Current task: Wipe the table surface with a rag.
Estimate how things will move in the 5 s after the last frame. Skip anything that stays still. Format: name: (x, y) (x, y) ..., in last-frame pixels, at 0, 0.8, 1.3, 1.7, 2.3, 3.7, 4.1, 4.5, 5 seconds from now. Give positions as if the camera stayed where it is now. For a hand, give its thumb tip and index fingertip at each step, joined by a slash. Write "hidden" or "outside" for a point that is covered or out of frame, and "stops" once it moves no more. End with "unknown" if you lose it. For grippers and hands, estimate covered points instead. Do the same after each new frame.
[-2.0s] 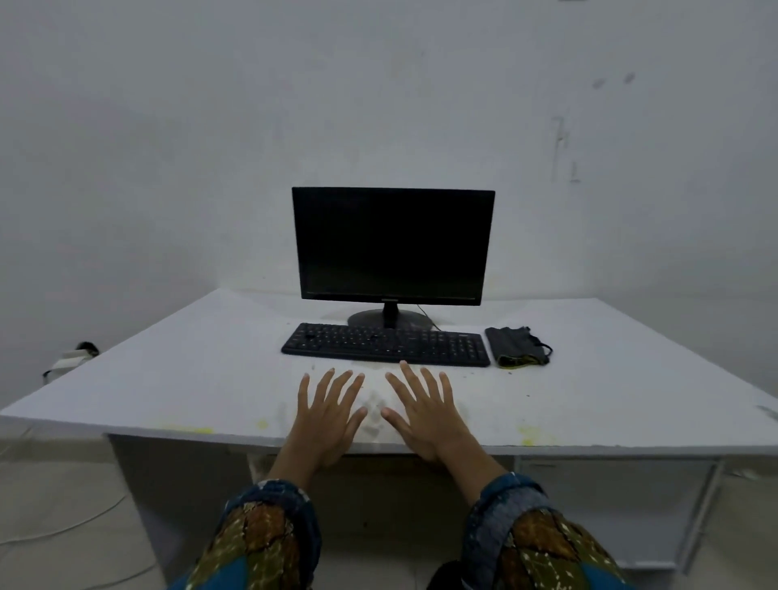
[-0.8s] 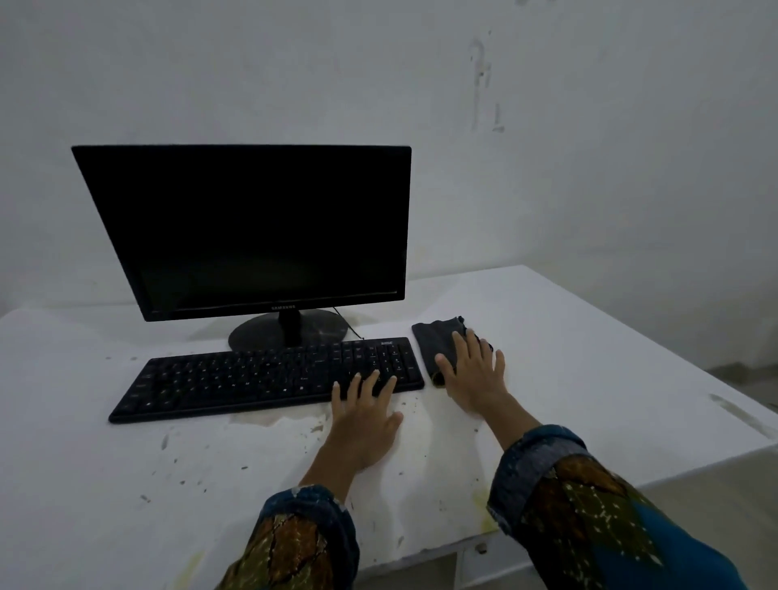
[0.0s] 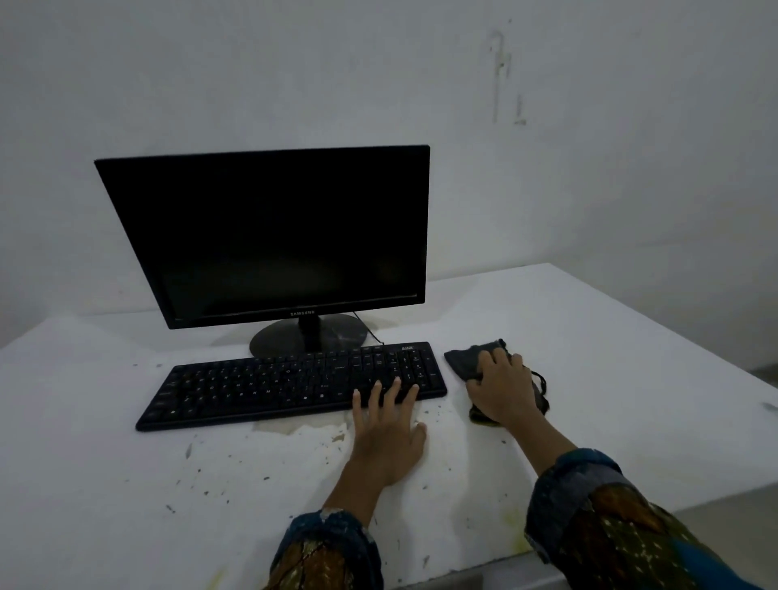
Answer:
dark gray rag with yellow trim: (492, 377) (556, 435) (570, 481) (557, 474) (551, 443) (490, 469) (487, 504) (480, 493) (473, 470)
left hand: (425, 420)/(414, 380) (448, 454)/(433, 410) (451, 455)/(435, 411) (451, 457)/(437, 411) (448, 455)/(434, 410) (385, 449)/(381, 416) stops
right hand: (473, 379)/(482, 363) (516, 421)/(525, 393) (527, 457)/(541, 424) (504, 449)/(513, 412) (516, 423)/(513, 393) (441, 438)/(482, 406) (436, 482)/(443, 433) (440, 466)/(490, 439) (431, 455)/(465, 418)

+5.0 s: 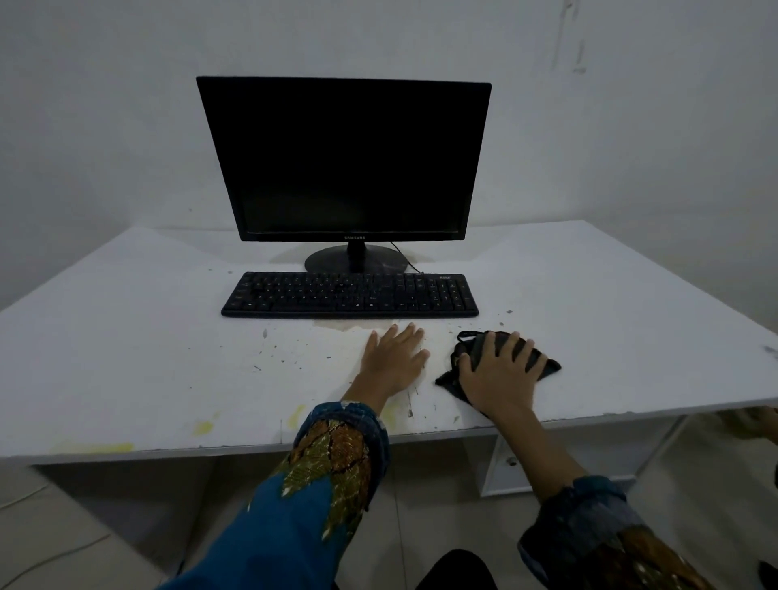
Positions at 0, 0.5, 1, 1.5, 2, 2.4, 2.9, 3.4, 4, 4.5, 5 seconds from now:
dark gray rag with yellow trim: (496, 370) (487, 372) (489, 390) (471, 351) (464, 361) (456, 360) (411, 343) (381, 352) (451, 349) (436, 370) (438, 383)
left hand: (425, 347)/(420, 324) (424, 348)/(419, 325) (425, 348)/(421, 326) (398, 351)/(396, 329) (317, 353)/(316, 334) stops
right hand: (463, 354)/(493, 332) (460, 354)/(481, 330) (471, 377)/(483, 350) (446, 338)/(461, 316) (448, 350)/(448, 326) (439, 349)/(425, 334) (396, 328)/(405, 310) (361, 342)/(355, 325) (443, 336)/(445, 320) (428, 361)/(428, 341) (430, 360)/(409, 335)

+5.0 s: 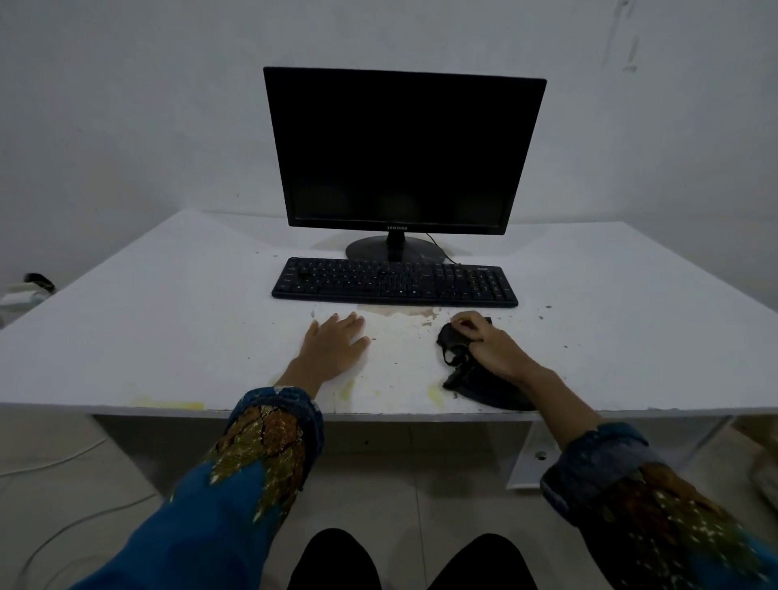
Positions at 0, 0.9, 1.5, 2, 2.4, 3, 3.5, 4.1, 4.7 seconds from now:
dark gray rag with yellow trim: (479, 369) (447, 360) (443, 378) (424, 357) (425, 372) (409, 357) (401, 368) (371, 365) (358, 373)
left hand: (364, 334)/(362, 314) (364, 335)/(361, 314) (364, 335)/(360, 312) (366, 337)/(362, 314) (364, 337)/(360, 313) (296, 332)/(297, 314) stops
right hand: (473, 346)/(451, 322) (414, 336)/(429, 315) (407, 358)/(419, 336) (391, 334)/(402, 315) (389, 350)/(398, 335) (377, 338)/(379, 320) (366, 344)/(372, 330) (340, 339)/(342, 325) (315, 367)/(311, 347)

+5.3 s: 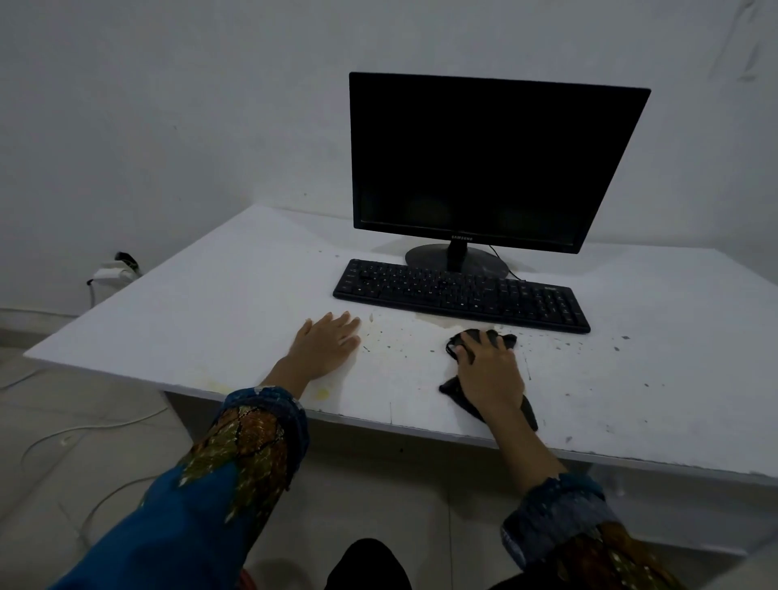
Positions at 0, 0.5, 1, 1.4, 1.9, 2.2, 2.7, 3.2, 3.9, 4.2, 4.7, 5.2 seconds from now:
dark gray rag with yellow trim: (485, 376) (457, 377) (410, 399) (414, 362) (414, 385) (400, 386) (372, 349) (359, 365) (350, 376) (352, 377) (413, 366) (396, 376)
left hand: (355, 335)/(357, 315) (288, 320)/(295, 308) (276, 327)/(283, 309) (293, 336)/(284, 308) stops
right hand: (461, 346)/(464, 333) (431, 343)/(441, 331) (371, 376)/(370, 354) (379, 345)/(377, 330) (378, 359)/(382, 338) (363, 361)/(363, 340) (341, 335)/(333, 321) (329, 332)/(323, 319) (295, 349)/(305, 351) (299, 363)/(308, 346) (369, 347)/(372, 326) (347, 353)/(347, 336)

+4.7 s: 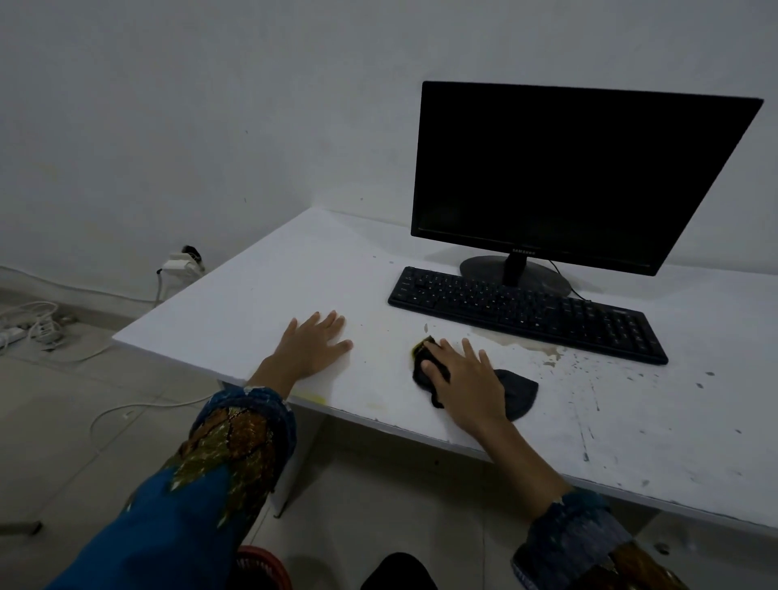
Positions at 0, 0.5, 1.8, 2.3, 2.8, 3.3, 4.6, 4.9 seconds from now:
dark gray rag with yellow trim: (470, 383) (453, 391) (408, 388) (420, 408) (404, 374) (413, 362) (376, 347) (375, 375)
left hand: (347, 340)/(340, 312) (347, 339)/(340, 312) (349, 339)/(340, 311) (348, 338)/(341, 311) (351, 339)/(343, 312) (301, 322)/(302, 310) (237, 315)/(248, 313) (237, 317)/(248, 314)
right hand: (427, 359)/(429, 337) (405, 364)/(404, 345) (356, 365)/(385, 327) (382, 385)/(432, 335) (377, 348)/(418, 328) (392, 342)/(416, 323) (359, 326)/(367, 313) (365, 354)/(371, 348)

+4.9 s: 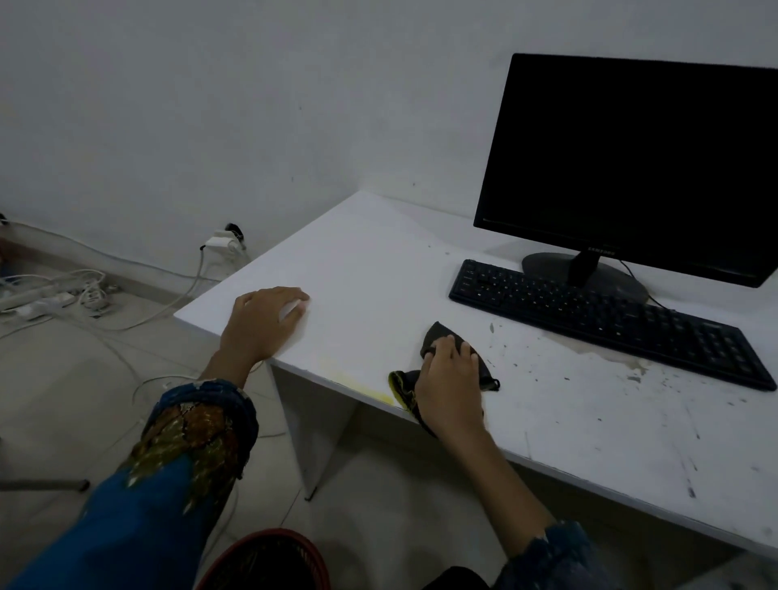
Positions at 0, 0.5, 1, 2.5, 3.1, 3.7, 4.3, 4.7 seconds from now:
dark gray rag with yellow trim: (441, 376) (419, 389) (396, 370) (383, 344) (357, 366) (370, 365) (460, 380) (473, 381)
left hand: (299, 302)/(307, 300) (300, 300)/(308, 299) (302, 300)/(307, 298) (294, 301)/(297, 285) stops
right hand: (433, 353)/(436, 346) (424, 351)/(421, 351) (377, 339)/(405, 319) (339, 313)/(356, 302) (331, 363)/(312, 351) (303, 351)/(332, 321) (399, 365)/(423, 327) (424, 348)/(432, 324)

